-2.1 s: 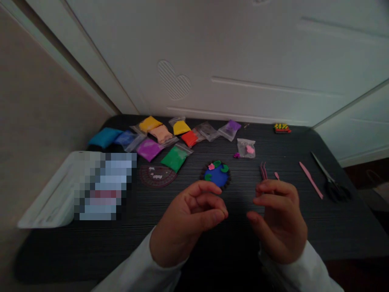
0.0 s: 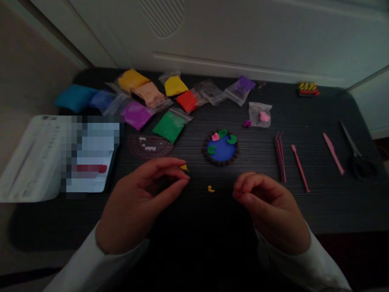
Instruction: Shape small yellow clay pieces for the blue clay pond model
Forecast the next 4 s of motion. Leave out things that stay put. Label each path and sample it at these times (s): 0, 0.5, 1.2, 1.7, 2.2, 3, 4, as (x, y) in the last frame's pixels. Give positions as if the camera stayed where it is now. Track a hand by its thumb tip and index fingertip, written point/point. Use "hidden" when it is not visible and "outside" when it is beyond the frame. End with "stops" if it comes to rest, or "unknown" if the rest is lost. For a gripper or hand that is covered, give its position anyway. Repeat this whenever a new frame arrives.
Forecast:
left hand: (186, 184)/(183, 165) (174, 188)/(174, 169) (170, 183)/(172, 167) (176, 168)/(191, 161) (192, 174)/(239, 185) (206, 187)/(232, 184) (225, 191)/(230, 192)
right hand: (240, 199)/(245, 191) (256, 176)/(251, 185) (249, 172)/(245, 180) (255, 179)/(251, 179) (236, 196)/(232, 185) (238, 202)/(231, 180) (303, 163)/(300, 148)

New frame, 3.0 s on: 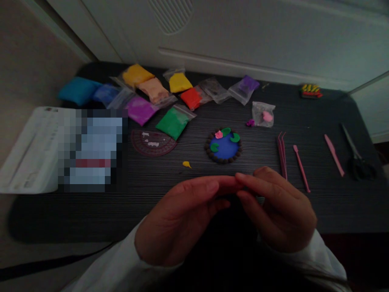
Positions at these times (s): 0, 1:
left hand: (211, 182)/(237, 179) (229, 187)/(234, 188)
right hand: (241, 199)/(236, 175) (304, 164)/(301, 149)

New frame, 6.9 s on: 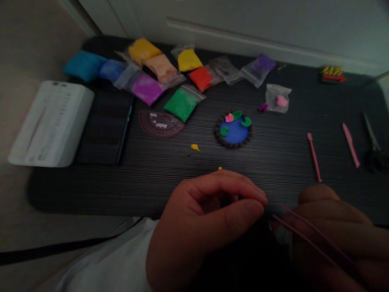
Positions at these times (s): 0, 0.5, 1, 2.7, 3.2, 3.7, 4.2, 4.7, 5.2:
pink tweezers: (325, 247) (314, 240) (302, 233) (304, 229) (320, 222) (335, 215) (338, 216) (332, 209) (327, 204)
small curved yellow clay figure: (220, 169) (220, 169) (220, 169) (220, 169) (220, 169) (220, 169) (220, 169) (236, 167) (240, 169)
left hand: (258, 207)/(271, 203) (249, 193)/(256, 191) (250, 194)/(262, 195) (234, 183)/(247, 181) (119, 148)/(94, 130) (142, 146)/(124, 122) (217, 175)/(215, 166) (221, 175)/(220, 169) (222, 176)/(227, 169)

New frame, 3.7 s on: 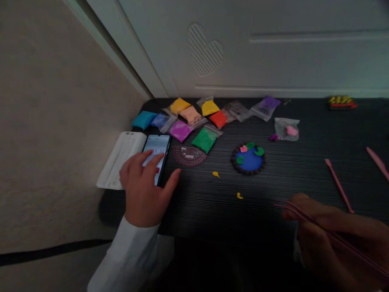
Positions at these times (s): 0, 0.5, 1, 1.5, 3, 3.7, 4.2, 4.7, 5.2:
pink tweezers: (343, 243) (353, 246) (348, 239) (342, 234) (309, 217) (310, 219) (315, 217) (306, 202) (292, 186)
small curved yellow clay figure: (239, 196) (239, 196) (242, 196) (246, 197) (265, 201) (265, 201) (266, 204) (263, 204) (268, 204)
left hand: (180, 174)/(169, 158) (238, 199)/(235, 191) (241, 199)/(240, 193) (243, 201)/(246, 194) (262, 206)/(263, 189) (262, 207)/(265, 192) (264, 208)/(264, 194) (265, 209)/(262, 195) (267, 211)/(265, 196)
right hand: (300, 227)/(323, 220) (303, 227)/(322, 221) (306, 222)/(324, 216) (305, 219)/(319, 214) (298, 211)/(296, 206) (297, 214)/(295, 208) (301, 208)/(300, 204) (298, 192)/(286, 182) (302, 209)/(296, 188)

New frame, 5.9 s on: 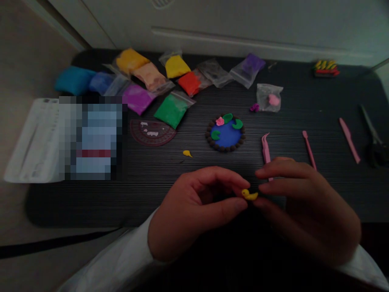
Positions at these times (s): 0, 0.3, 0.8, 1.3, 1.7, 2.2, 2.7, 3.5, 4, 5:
small curved yellow clay figure: (250, 195) (247, 194) (249, 195) (249, 198) (249, 200) (249, 204) (247, 200) (242, 194) (238, 190) (235, 189)
left hand: (246, 205)/(251, 188) (243, 202)/(249, 190) (235, 206)/(247, 196) (239, 210)/(250, 200) (239, 212)/(250, 201) (238, 211)/(250, 202) (241, 207)/(246, 187) (230, 198)/(245, 191) (225, 193)/(236, 189) (181, 169)/(181, 163)
right hand: (260, 208)/(264, 194) (256, 202)/(257, 185) (253, 205)/(257, 191) (255, 205)/(256, 193) (256, 209)/(259, 195) (256, 211)/(255, 194) (253, 211)/(254, 205) (246, 202)/(245, 194) (244, 201)/(244, 194) (239, 200)/(239, 192)

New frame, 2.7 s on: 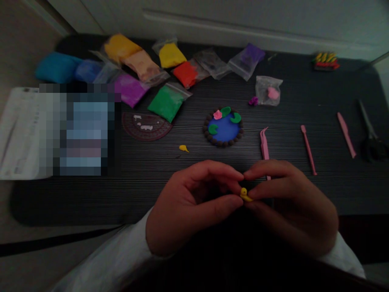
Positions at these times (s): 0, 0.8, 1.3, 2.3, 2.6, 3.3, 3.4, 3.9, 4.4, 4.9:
small curved yellow clay figure: (246, 195) (240, 189) (236, 185) (232, 184) (236, 185) (240, 193) (238, 193) (227, 193) (225, 194) (231, 171)
left hand: (239, 203)/(245, 181) (228, 193)/(243, 185) (222, 189)/(233, 184) (177, 164)/(177, 158) (166, 160)/(165, 154) (158, 158)/(151, 138) (160, 161)/(156, 140) (219, 199)/(227, 191) (214, 199)/(217, 193) (209, 186)/(212, 178)
right hand: (251, 206)/(252, 200) (244, 197)/(243, 189) (242, 196)/(242, 189) (237, 195)/(236, 187) (238, 196)/(239, 186) (243, 204)/(243, 195) (240, 202)/(241, 195) (232, 203)/(231, 195) (233, 203)/(232, 195) (236, 181)/(235, 173)

